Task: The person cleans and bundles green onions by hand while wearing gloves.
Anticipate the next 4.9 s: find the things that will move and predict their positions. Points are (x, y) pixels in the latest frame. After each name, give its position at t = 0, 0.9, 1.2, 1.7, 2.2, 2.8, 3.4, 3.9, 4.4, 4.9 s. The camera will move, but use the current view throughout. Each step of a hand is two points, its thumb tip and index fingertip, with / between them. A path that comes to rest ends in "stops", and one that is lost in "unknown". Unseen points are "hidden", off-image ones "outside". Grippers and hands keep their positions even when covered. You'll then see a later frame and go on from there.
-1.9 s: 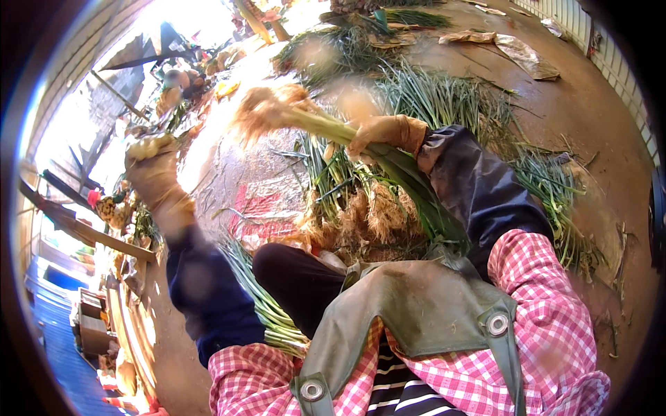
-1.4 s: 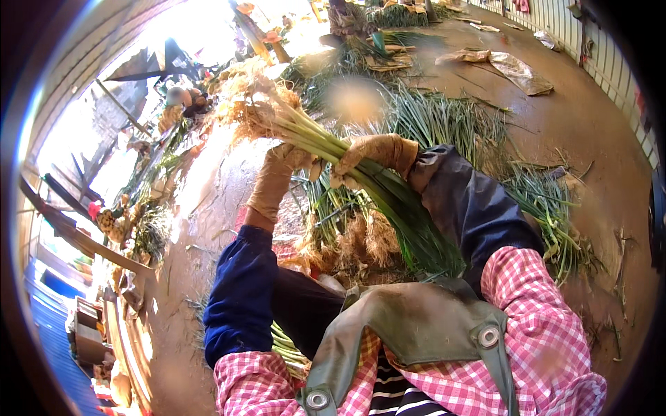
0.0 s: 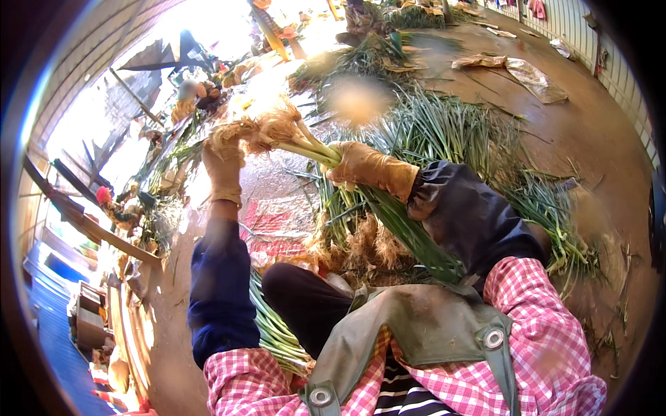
large bunch of green onions: (349, 166) (343, 182) (346, 173) (356, 182) (375, 163) (358, 174) (352, 181) (356, 179) (364, 175) (353, 184)
left hand: (211, 143)/(221, 132) (211, 151)/(221, 146) (252, 167)/(268, 166) (249, 179)/(258, 182) (286, 177)/(291, 175) (241, 123)/(241, 121) (304, 127)/(316, 121) (291, 115)/(304, 109) (224, 125)/(228, 123) (265, 125)/(263, 126)
right hand: (330, 177)/(327, 170) (346, 193)/(343, 179) (344, 185)/(345, 172) (348, 195)/(342, 193) (356, 158)/(348, 165) (347, 177)/(337, 187) (341, 153)/(331, 168) (339, 167)/(329, 171) (339, 176)/(330, 179) (328, 180)/(324, 180)

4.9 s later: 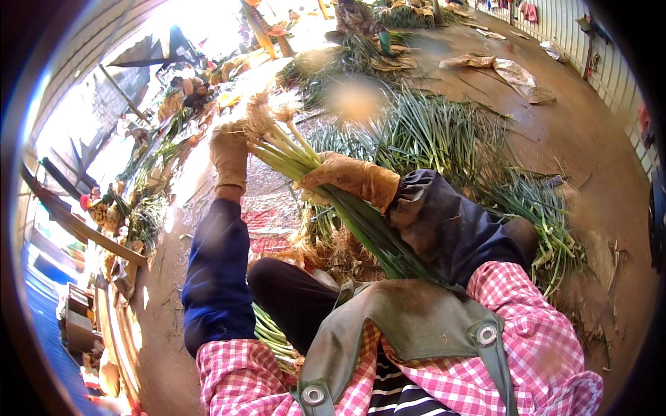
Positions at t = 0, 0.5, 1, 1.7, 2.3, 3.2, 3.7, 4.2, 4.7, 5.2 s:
large bunch of green onions: (328, 187) (346, 166) (323, 197) (124, 236) (235, 328) hidden hidden hidden hidden hidden
small bunch of green onions: hidden hidden hidden hidden hidden (389, 189) (378, 202) (371, 187) (370, 195) (377, 198)
left hand: (238, 127)/(236, 128) (270, 204)/(266, 189) (293, 164)/(305, 155) (122, 269)/(120, 271) (274, 353)/(271, 355) (382, 225)/(392, 227) (384, 227)/(389, 234) (386, 219)/(394, 221) (368, 224)/(377, 224) (369, 217)/(381, 220)
right hand: (302, 184)/(299, 184) (319, 151)/(313, 160) (313, 196)/(303, 201) (423, 199)/(422, 205) (430, 176)/(433, 179) (394, 238)/(398, 229) (391, 218)/(393, 221) (376, 189)/(378, 203) (373, 225)/(380, 225) (398, 218)/(397, 224)

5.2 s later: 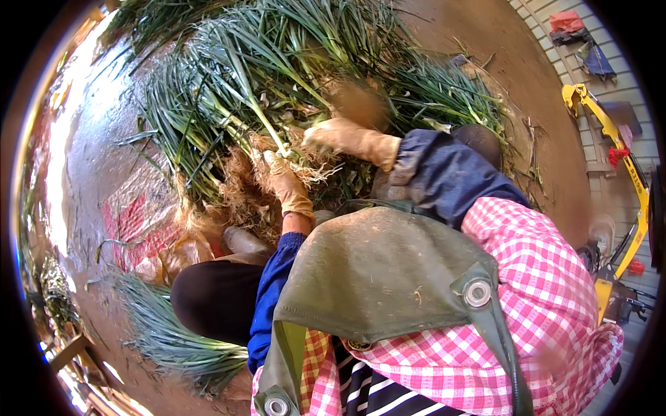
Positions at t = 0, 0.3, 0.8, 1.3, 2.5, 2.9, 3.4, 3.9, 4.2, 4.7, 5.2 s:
small bunch of green onions: (265, 123) (254, 118) (256, 115) (264, 119) (239, 133) (244, 129) (255, 125) (252, 127) (248, 132) (248, 133) (237, 133)
handful of loose onion leaves: hidden hidden hidden hidden (399, 100) (453, 100) (492, 103) (475, 113) hidden hidden hidden
left hand: (265, 152)/(279, 148) (263, 154)/(276, 149) (284, 147)/(301, 142) (288, 145)/(302, 141) (285, 147)/(300, 145) (284, 153)/(299, 152) (292, 150)/(308, 150) (287, 153)/(302, 151) (283, 156)/(299, 154) (285, 156)/(300, 155) (284, 161)/(298, 161)
right hand: (307, 142)/(305, 148) (281, 167)/(285, 162) (387, 150)/(391, 150) (295, 168)/(300, 165) (430, 115)/(432, 114) (418, 117)/(407, 102) (469, 109)/(463, 105) (401, 121)/(403, 121) (385, 146)/(389, 143) (399, 138)/(396, 136) (397, 150)/(397, 148)

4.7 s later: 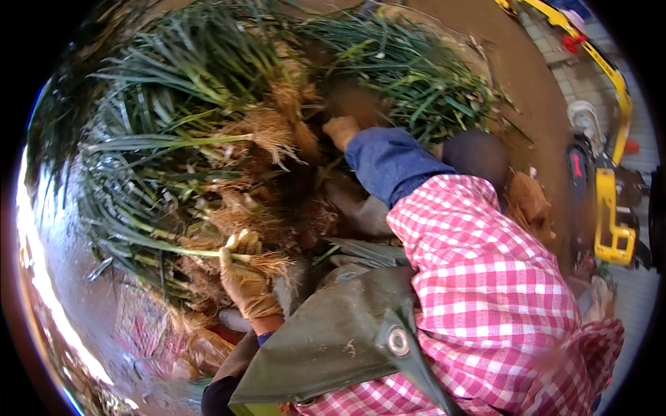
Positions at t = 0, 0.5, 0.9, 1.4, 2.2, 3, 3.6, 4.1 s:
small bunch of green onions: (175, 249) (166, 255) (176, 256) (172, 270) (173, 263) (167, 271) (159, 276) (174, 274)
clump of muddy-rooted green onions: (229, 75) (229, 75) (229, 75) (202, 80) (183, 71) (162, 156) (142, 208) (164, 233)
left hand: (222, 248)/(236, 237) (224, 255)/(237, 246) (228, 250)/(243, 238) (220, 268)/(231, 256) (219, 256)/(232, 243) (209, 261)/(220, 247) (200, 265)/(204, 254) (217, 252)/(221, 244)
right hand: (340, 132)/(336, 130) (345, 144)/(344, 140) (330, 168)/(327, 156) (260, 91)/(282, 60) (246, 35)/(244, 37) (222, 142)/(228, 114) (248, 246)/(229, 229) (289, 313)/(276, 305)

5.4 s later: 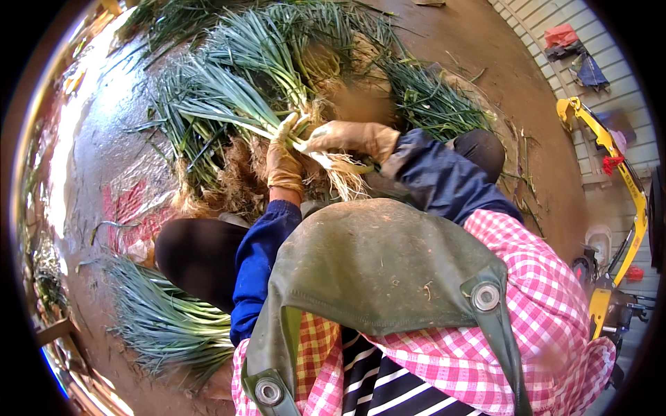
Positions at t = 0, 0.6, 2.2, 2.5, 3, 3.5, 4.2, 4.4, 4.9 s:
small bunch of green onions: (262, 127) (251, 144) (244, 134) (248, 128) (230, 138) (247, 121) (250, 124) (256, 127) (249, 129)
clump of muddy-rooted green onions: (286, 75) (286, 75) (286, 75) (286, 75) (286, 75) (292, 63) (271, 78) (270, 78) (269, 83)
green onion outer leaf: hidden (346, 69) (408, 86) hidden hidden hidden hidden hidden hidden
left hand: (288, 121)/(297, 115) (266, 134)/(276, 130) (275, 134)/(283, 129) (285, 134)/(293, 133) (258, 148)/(270, 148) (290, 131)/(294, 123) (292, 131)/(296, 129) (291, 142)/(292, 140) (290, 135)/(296, 132)
right hand: (312, 145)/(310, 148) (355, 93)/(346, 98) (432, 112)/(435, 118) (413, 116)/(412, 106) (314, 198)/(321, 198) (300, 96)/(308, 99) (296, 120)/(296, 124) (303, 126)/(302, 134) (295, 111)/(297, 118)

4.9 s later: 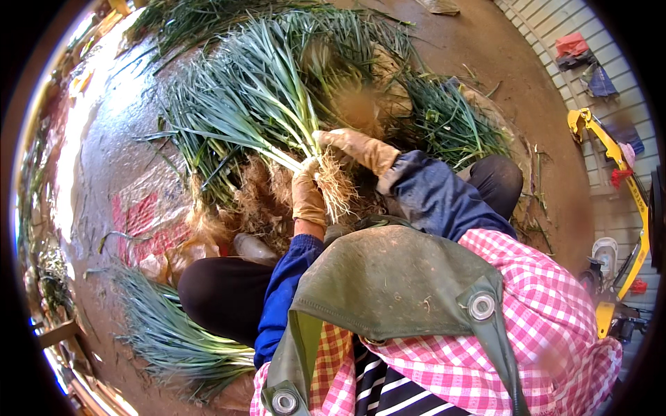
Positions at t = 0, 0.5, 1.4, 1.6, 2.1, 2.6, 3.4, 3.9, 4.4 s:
small bunch of green onions: (273, 149) (273, 154) (267, 157) (255, 158) (260, 159) (250, 165) (257, 162) (251, 167) (253, 161)
green onion outer leaf: hidden hidden (332, 127) (400, 84) hidden hidden hidden hidden hidden
left hand: (317, 157)/(323, 154) (309, 164)/(313, 157) (294, 155)/(302, 153) (287, 157)/(290, 161) (295, 164)/(300, 156) (296, 161)/(301, 161) (269, 174)/(291, 157) (289, 169)/(296, 166) (293, 168)/(304, 163)
right hand: (324, 133)/(324, 139) (320, 134)/(314, 134) (355, 141)/(348, 151) (454, 106)/(446, 117) (409, 108)/(410, 106) (304, 129)/(309, 133) (287, 158)/(283, 161) (307, 201)/(313, 197) (275, 130)/(283, 134)

